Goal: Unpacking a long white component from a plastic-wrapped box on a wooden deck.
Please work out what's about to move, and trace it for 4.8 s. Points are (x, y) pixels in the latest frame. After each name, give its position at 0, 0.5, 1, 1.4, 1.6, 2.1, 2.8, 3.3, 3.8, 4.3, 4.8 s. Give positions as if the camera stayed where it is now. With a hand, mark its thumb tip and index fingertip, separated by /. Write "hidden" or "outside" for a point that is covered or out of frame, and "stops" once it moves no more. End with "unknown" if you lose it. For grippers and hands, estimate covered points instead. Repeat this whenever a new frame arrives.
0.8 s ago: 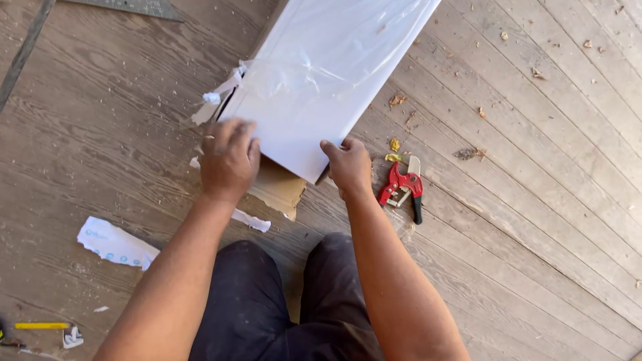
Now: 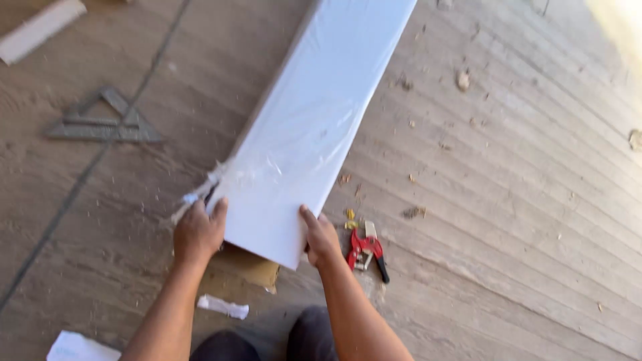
long white panel in clear plastic wrap: (316, 120) (308, 129) (306, 130) (303, 131) (298, 147) (298, 147) (298, 147) (291, 115) (293, 125) (291, 130) (303, 125)
red pipe cutter with black handles: (367, 248) (367, 248) (367, 248) (367, 248) (364, 246) (364, 248) (543, 190) (485, 129) (449, 210) (408, 111) (379, 113)
left hand: (224, 199)/(208, 210) (175, 182)/(209, 189) (188, 190)/(210, 188) (206, 226)/(202, 217) (192, 305)/(170, 282) (173, 347)/(168, 343) (294, 232)/(291, 195) (279, 127)/(282, 128) (305, 129)/(295, 134) (310, 103)/(308, 100) (339, 96)/(330, 103)
right hand: (302, 204)/(306, 210) (304, 199)/(305, 210) (302, 204)/(304, 216) (318, 238)/(325, 237) (363, 261)/(382, 258) (377, 266)/(384, 266) (536, 241)/(514, 229) (469, 204)/(468, 181) (437, 255)/(441, 248) (402, 151)/(411, 145) (381, 148)/(390, 142)

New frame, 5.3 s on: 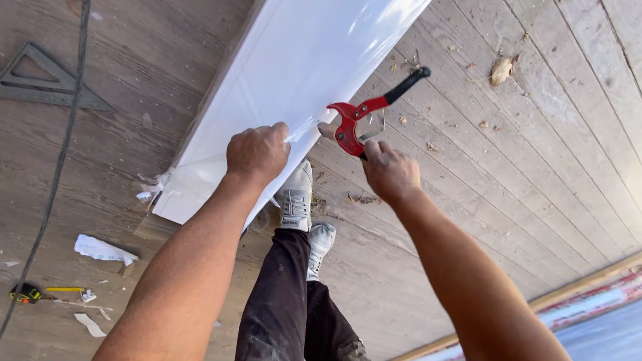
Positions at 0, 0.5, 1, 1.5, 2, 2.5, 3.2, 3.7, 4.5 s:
long white panel in clear plastic wrap: (286, 85) (298, 73) (323, 38) (323, 38) (301, 59) (307, 62) (321, 33) (325, 29) outside
red pipe cutter with black handles: (356, 120) (446, 57) (397, 83) (391, 79) (403, 84) (417, 57) outside outside outside
left hand: (284, 137)/(276, 142) (255, 125)/(248, 132) (248, 103)/(243, 114) (286, 50)/(285, 75) (310, 76)/(313, 80) (315, 82)/(319, 77) (327, 4)/(332, 13) outside outside
right hand: (364, 161)/(371, 152) (429, 111)/(450, 106) (387, 138)/(398, 125) (382, 136)/(393, 129) (390, 134)/(401, 127) (408, 114)/(420, 100) (471, 37)/(490, 25) (506, 16)/outside outside

